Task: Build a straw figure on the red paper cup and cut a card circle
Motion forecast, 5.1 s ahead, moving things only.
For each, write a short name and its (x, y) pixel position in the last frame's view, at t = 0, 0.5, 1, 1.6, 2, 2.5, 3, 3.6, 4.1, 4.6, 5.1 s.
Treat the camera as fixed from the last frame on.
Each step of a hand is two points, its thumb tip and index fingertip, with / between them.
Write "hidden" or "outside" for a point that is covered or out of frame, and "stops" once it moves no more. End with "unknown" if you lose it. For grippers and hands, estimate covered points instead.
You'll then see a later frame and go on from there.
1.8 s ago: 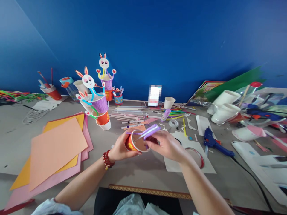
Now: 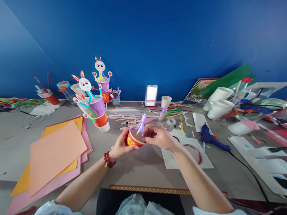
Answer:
red paper cup with purple straws: (136, 137) (137, 139) (137, 143) (137, 142) (136, 138) (129, 136) (130, 135) (140, 144) (139, 139) (139, 140) (142, 139)
left hand: (138, 148)/(135, 129) (139, 154)/(138, 130) (140, 157)/(137, 134) (140, 154)/(137, 133) (139, 151)/(134, 130) (132, 141)/(125, 127) (134, 140)/(129, 125) (140, 153)/(140, 135) (131, 139)/(131, 130) (124, 136)/(127, 136) (126, 137)/(128, 136)
right hand: (142, 140)/(144, 138) (144, 140)/(144, 137) (146, 146)/(145, 144) (146, 144)/(145, 146) (144, 142)/(143, 142) (140, 137)/(143, 141) (142, 135)/(143, 132) (143, 132)/(142, 131) (137, 143)/(136, 124) (139, 141)/(136, 125) (140, 143)/(135, 125)

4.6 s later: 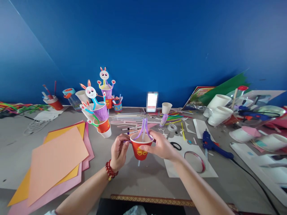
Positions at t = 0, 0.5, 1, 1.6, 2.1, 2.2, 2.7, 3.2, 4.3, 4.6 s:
red paper cup with purple straws: (141, 146) (144, 145) (145, 145) (143, 144) (134, 140) (134, 141) (132, 145) (131, 143) (133, 145) (133, 145)
left hand: (127, 142)/(129, 142) (128, 143)/(131, 142) (124, 142)/(127, 142) (130, 147)/(130, 134) (133, 147)/(131, 133) (134, 151)/(134, 136) (135, 154)/(133, 139) (133, 150)/(135, 139) (135, 155)/(135, 138) (135, 154)/(135, 137)
right hand: (141, 147)/(138, 131) (142, 149)/(138, 131) (145, 147)/(139, 133) (141, 148)/(140, 133) (144, 142)/(142, 137) (145, 142)/(144, 141) (149, 145)/(148, 146) (150, 145)/(151, 145) (155, 142)/(153, 141) (156, 142)/(154, 139)

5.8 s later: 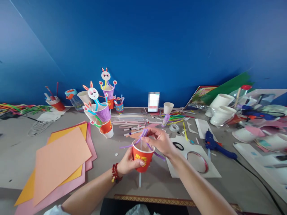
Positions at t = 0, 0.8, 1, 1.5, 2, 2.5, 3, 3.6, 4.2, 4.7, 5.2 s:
red paper cup with purple straws: (143, 156) (137, 148) (137, 148) (140, 152) (143, 148) (143, 150) (143, 145) (145, 144) (148, 144) stops
left hand: (145, 164)/(147, 151) (137, 152)/(139, 143) (136, 151)/(140, 144) (139, 159)/(144, 145) (135, 153)/(136, 137) (146, 152)/(149, 144) (143, 153)/(150, 150) (148, 153)/(153, 152) (152, 156)/(158, 156) (151, 157)/(158, 159) (152, 157)/(158, 160)
right hand: (142, 138)/(143, 137) (150, 135)/(147, 132) (152, 148)/(150, 138) (157, 151)/(151, 145) (160, 156)/(156, 150) (157, 156)/(150, 149) (160, 161)/(155, 162) (160, 157)/(154, 151) (158, 157)/(159, 156) (156, 164)/(158, 158) (154, 161)/(157, 162)

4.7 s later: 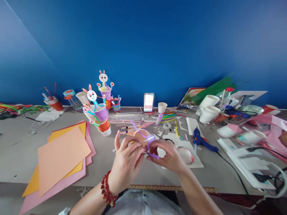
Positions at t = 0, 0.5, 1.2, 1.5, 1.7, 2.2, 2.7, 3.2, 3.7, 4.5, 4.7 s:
red paper cup with purple straws: (142, 140) (143, 140) (143, 140) (143, 140) (142, 138) (141, 141) (140, 146) (142, 143) (141, 141) stops
left hand: (143, 150)/(148, 151) (143, 150)/(148, 152) (143, 149)/(149, 149) (144, 149)/(148, 152) (142, 147)/(147, 149) (140, 150)/(137, 140) (131, 139)/(128, 124) (139, 151)/(133, 130) (141, 151)/(134, 136) (139, 149)/(132, 138) (138, 148)/(132, 137)
right hand: (147, 156)/(148, 151) (145, 153)/(148, 154) (147, 153)/(148, 152) (147, 153)/(148, 152) (147, 151)/(147, 150) (151, 148)/(150, 142) (154, 147)/(150, 143) (164, 142)/(168, 132) (141, 152)/(141, 148) (139, 150)/(142, 145) (139, 148)/(141, 144)

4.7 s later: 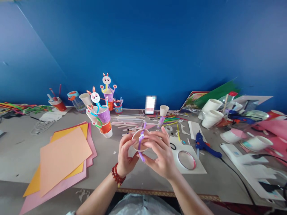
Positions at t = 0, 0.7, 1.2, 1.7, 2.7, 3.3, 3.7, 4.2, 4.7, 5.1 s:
red paper cup with purple straws: (141, 142) (142, 142) (142, 142) (142, 142) (141, 144) (144, 146) (146, 151) (142, 151) (137, 149) (139, 150)
left hand: (140, 151)/(134, 140) (141, 152)/(135, 139) (141, 150)/(136, 138) (141, 151)/(136, 139) (142, 150)/(137, 136) (141, 150)/(137, 130) (142, 155)/(140, 134) (138, 150)/(137, 134) (131, 150)/(131, 131) (134, 148)/(134, 131)
right hand: (141, 151)/(143, 147) (140, 152)/(141, 150) (140, 150)/(142, 151) (141, 149)/(143, 153) (142, 146)/(143, 150) (154, 141)/(155, 135) (144, 135)/(143, 134) (146, 135)/(146, 135) (154, 152)/(154, 153) (158, 149)/(157, 150)

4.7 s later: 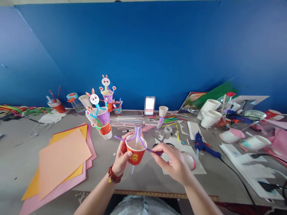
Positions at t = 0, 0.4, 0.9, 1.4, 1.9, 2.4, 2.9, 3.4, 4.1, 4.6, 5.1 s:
red paper cup with purple straws: (136, 150) (138, 151) (141, 153) (140, 149) (139, 145) (138, 145) (141, 146) (142, 149) (143, 148) (144, 145) (145, 151)
left hand: (130, 150)/(130, 132) (133, 149)/(133, 132) (136, 152)/(138, 136) (141, 150)/(135, 132) (139, 148)/(132, 129) (140, 144)/(131, 129) (133, 129)/(135, 125) (141, 129)/(141, 131) (140, 133)/(141, 133) (137, 150)/(141, 130) (148, 155)/(145, 136)
right hand: (153, 153)/(153, 154) (156, 149)/(156, 151) (155, 148)/(153, 146) (153, 141)/(148, 141) (149, 139)/(144, 136) (148, 139)/(145, 133) (146, 145)/(145, 133) (149, 147)/(144, 135) (149, 146)/(145, 135) (151, 143)/(148, 133) (153, 136)/(151, 133)

